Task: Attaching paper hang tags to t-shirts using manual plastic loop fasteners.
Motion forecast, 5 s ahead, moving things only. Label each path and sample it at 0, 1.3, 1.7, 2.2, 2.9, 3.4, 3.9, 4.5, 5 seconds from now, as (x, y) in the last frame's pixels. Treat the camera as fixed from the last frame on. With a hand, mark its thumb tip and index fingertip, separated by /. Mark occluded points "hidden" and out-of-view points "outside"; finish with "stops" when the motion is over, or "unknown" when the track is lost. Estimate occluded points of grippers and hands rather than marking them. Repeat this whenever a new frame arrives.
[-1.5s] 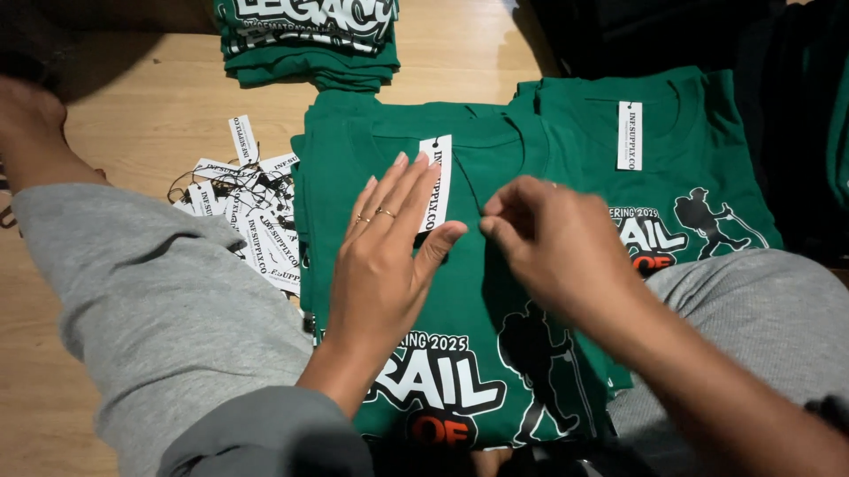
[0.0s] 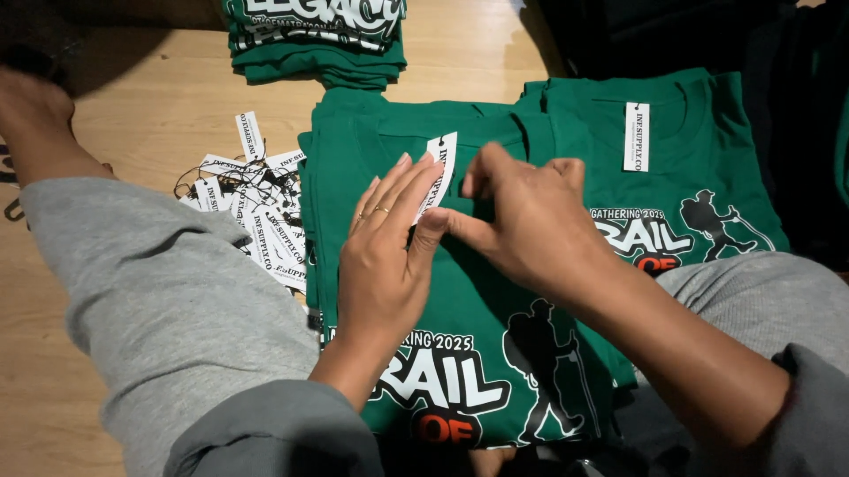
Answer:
white paper hang tag: (439, 178) (441, 179) (443, 181) (443, 182) (453, 187) (457, 190) stops
left hand: (438, 217)/(442, 170) (448, 221)/(446, 171) (453, 224)/(446, 171) (453, 223)/(446, 173) (437, 207)/(453, 172) (448, 168)/(449, 141) (449, 182)/(451, 146) stops
right hand: (428, 220)/(474, 196) (441, 229)/(467, 209) (444, 226)/(474, 211) (447, 227)/(479, 225) (454, 240)/(462, 223) (473, 182)/(463, 153) (477, 161)/(472, 150) (491, 124)/(494, 164) (494, 144)/(474, 151)

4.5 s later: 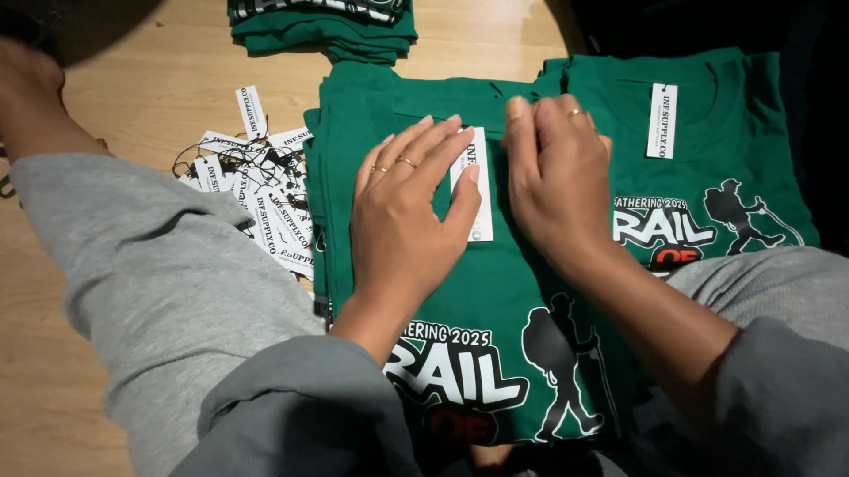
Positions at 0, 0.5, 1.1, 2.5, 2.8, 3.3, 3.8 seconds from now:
white paper hang tag: (474, 183) (475, 183) (475, 183) (474, 181) (474, 181) (474, 181) (457, 170)
left hand: (469, 170)/(474, 136) (469, 169)/(474, 134) (469, 168)/(474, 134) (466, 168)/(439, 98) (423, 147)/(423, 105) (497, 258)/(457, 140) (465, 221)/(457, 151)
right hand: (517, 106)/(516, 149) (520, 128)/(495, 135) (535, 159)/(492, 143) (521, 166)/(519, 114) (501, 160)/(488, 116) (504, 175)/(491, 139) (505, 194)/(484, 163)

